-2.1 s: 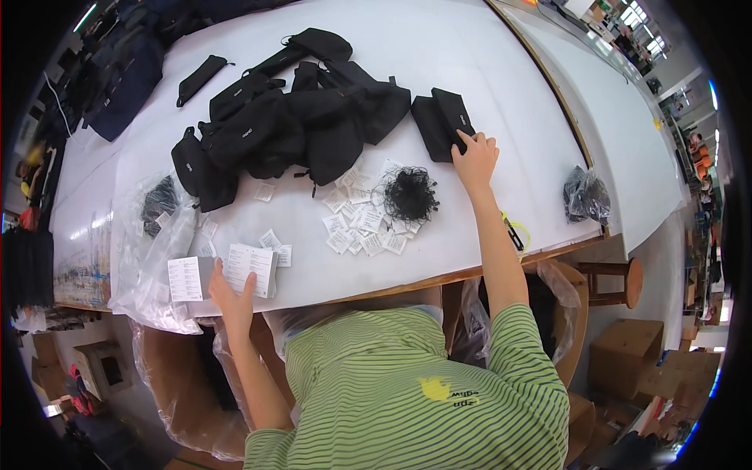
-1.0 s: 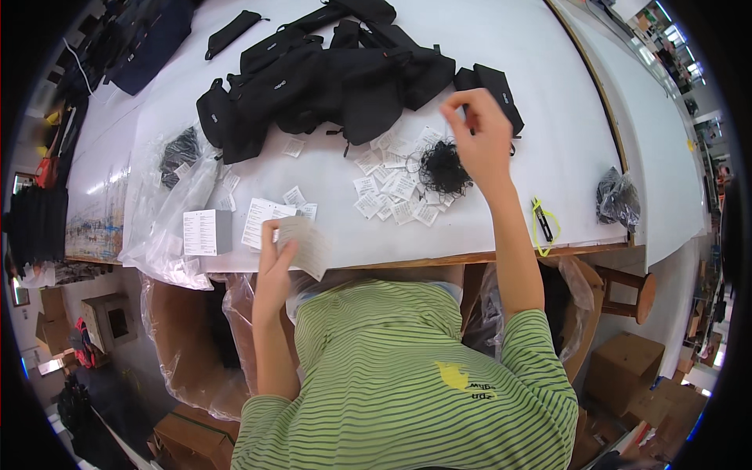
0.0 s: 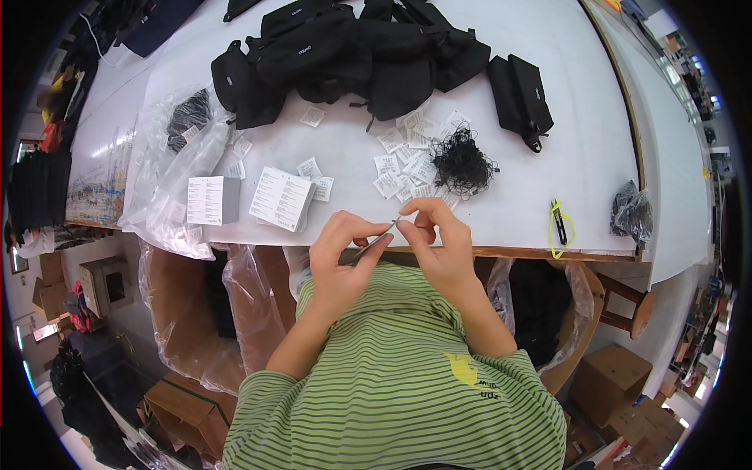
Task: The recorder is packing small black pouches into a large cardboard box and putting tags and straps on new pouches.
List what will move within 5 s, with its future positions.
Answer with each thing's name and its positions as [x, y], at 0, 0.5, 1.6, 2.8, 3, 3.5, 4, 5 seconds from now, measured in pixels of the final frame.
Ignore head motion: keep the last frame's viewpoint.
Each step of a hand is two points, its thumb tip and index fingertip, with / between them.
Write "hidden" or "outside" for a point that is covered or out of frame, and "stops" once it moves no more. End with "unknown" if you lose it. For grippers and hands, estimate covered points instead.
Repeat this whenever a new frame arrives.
black zippered pouch: [310, 48] [310, 48] [398, 162] [383, 187] [381, 186] [369, 183] stops
folded black and white hang tag: [370, 247] [393, 273] [514, 172] [423, 218] [414, 221] [383, 227] [372, 230] [369, 230]
thin black tag string: [395, 222] [394, 243] [554, 157] [394, 234] [386, 235] [359, 241] [403, 248] [367, 240]
left hand: [386, 235]/[382, 225] [389, 239]/[387, 241] [361, 215]/[380, 191] [377, 243]/[378, 226] [377, 241]/[381, 228] [345, 233]/[341, 229] [331, 235]/[326, 232] [356, 246]/[352, 235]
right hand: [401, 227]/[405, 220] [399, 245]/[405, 241] [552, 158]/[550, 162] [405, 238]/[406, 232] [394, 244]/[392, 234] [387, 247]/[386, 236] [419, 253]/[418, 244] [357, 253]/[360, 247]

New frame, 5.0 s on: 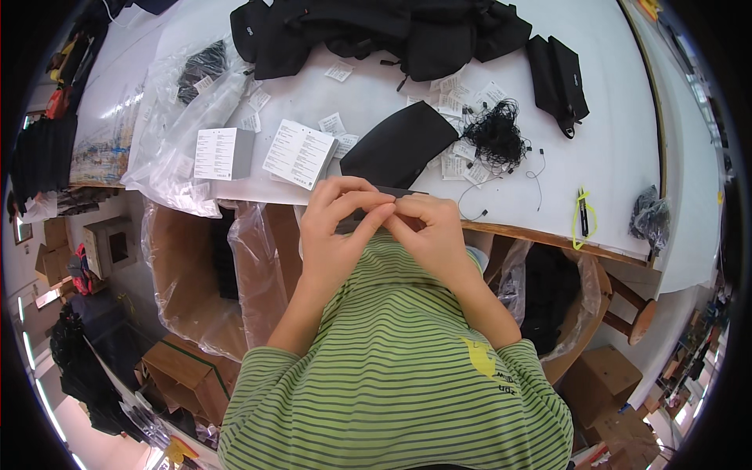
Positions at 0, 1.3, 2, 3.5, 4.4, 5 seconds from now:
black zippered pouch: [396, 147] [396, 147] [396, 147] [396, 147] [415, 178] [396, 168]
folded black and white hang tag: [397, 193] [387, 180] [379, 176] [424, 179] [487, 213] [480, 177]
thin black tag string: [394, 203] [353, 208] [342, 205] [397, 218] [453, 259] [505, 208]
left hand: [382, 209]/[379, 197] [325, 196]/[324, 191] [327, 201]/[325, 193] [389, 224]/[385, 219] [404, 165]/[431, 156] [382, 191]/[398, 176]
right hand: [381, 217]/[384, 211] [376, 218]/[378, 209] [360, 209]/[365, 202] [402, 215]/[405, 216] [458, 275]/[462, 271] [531, 209]/[532, 212]

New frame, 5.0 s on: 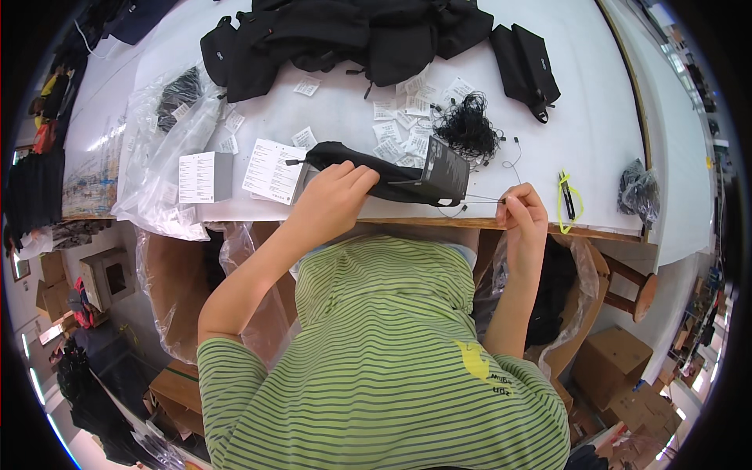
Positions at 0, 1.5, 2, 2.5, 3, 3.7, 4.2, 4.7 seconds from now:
folded black and white hang tag: [445, 172] [476, 183] [476, 183] [476, 183] [476, 183] [476, 183] [451, 182] [451, 183]
left hand: [358, 198]/[372, 182] [389, 199]/[382, 194] [388, 187]/[385, 184] [381, 202]/[376, 173] [355, 198]/[367, 182] [353, 203]/[363, 187] [356, 196]/[366, 181] [357, 202]/[366, 187]
right hand: [508, 197]/[509, 201] [410, 170]/[405, 159] [408, 172]/[399, 161] [410, 170]/[405, 161] [414, 173]/[410, 163] [398, 191]/[385, 166] [434, 204]/[435, 184] [454, 210]/[448, 186]

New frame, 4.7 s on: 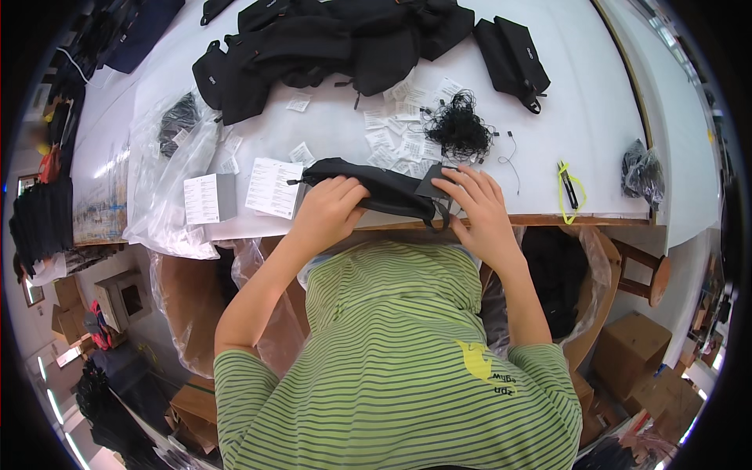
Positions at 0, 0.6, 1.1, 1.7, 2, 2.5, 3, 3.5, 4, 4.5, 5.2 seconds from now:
black zippered pouch: [371, 188] [367, 170] [381, 188] [386, 198] [389, 194] [390, 185] [393, 187] [379, 189] [384, 186] [390, 179] [352, 150]
folded black and white hang tag: [437, 184] [533, 213] [522, 145] [497, 146] [509, 143] [395, 168] hidden hidden hidden hidden hidden
thin black tag string: hidden [486, 180] [481, 183] [470, 188] [479, 181] hidden hidden hidden hidden hidden hidden
small white desiccant packet: hidden hidden hidden hidden hidden hidden hidden [381, 131] [385, 186] hidden hidden
left hand: [357, 211]/[364, 195] [363, 184]/[360, 169] [372, 211]/[371, 197] [379, 222]/[376, 208] [383, 217]/[382, 203] [385, 204]/[382, 188] [396, 176]/[389, 167] [380, 146]/[368, 131] [380, 199]/[380, 165] [367, 172]/[346, 145] [361, 161]/[346, 142]
right hand: [453, 211]/[444, 187] [529, 199]/[528, 173] [518, 149]/[510, 161] [496, 153]/[481, 158] [501, 148]/[488, 155] [415, 185]/[426, 183] [417, 211]/[423, 202] [415, 217]/[421, 210] [417, 212]/[421, 201] [420, 193]/[430, 180] [454, 162]/[438, 165]

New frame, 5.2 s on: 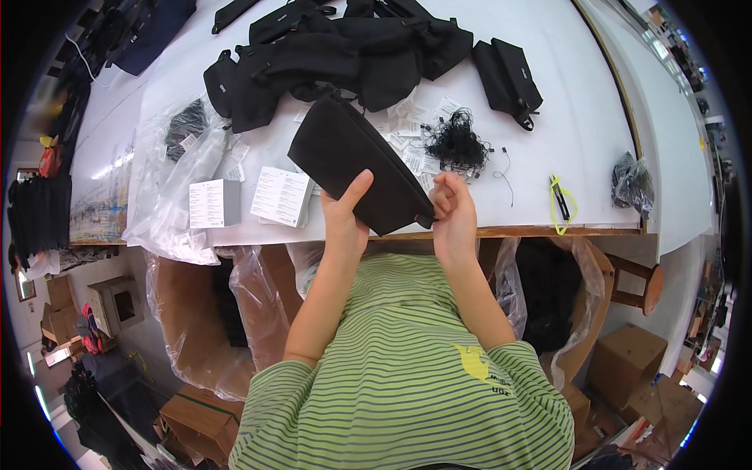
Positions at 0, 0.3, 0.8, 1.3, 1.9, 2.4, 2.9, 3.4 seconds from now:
black zippered pouch: [358, 162] [379, 183] [392, 201] [358, 184] [370, 194] [389, 197] [368, 201] [379, 203]
left hand: [368, 172]/[353, 154] [387, 189]/[380, 172] [393, 191]/[398, 186] [347, 171]/[365, 172] [363, 185]/[377, 182] [358, 180]/[384, 178] [336, 180]/[358, 177] [346, 203]/[363, 196]
right hand: [453, 175]/[438, 178] [437, 147]/[412, 141] [408, 151]/[413, 144] [395, 233]/[406, 227] [404, 230]/[402, 208] [395, 226]/[385, 190] [421, 183]/[416, 162] [403, 236]/[408, 201]

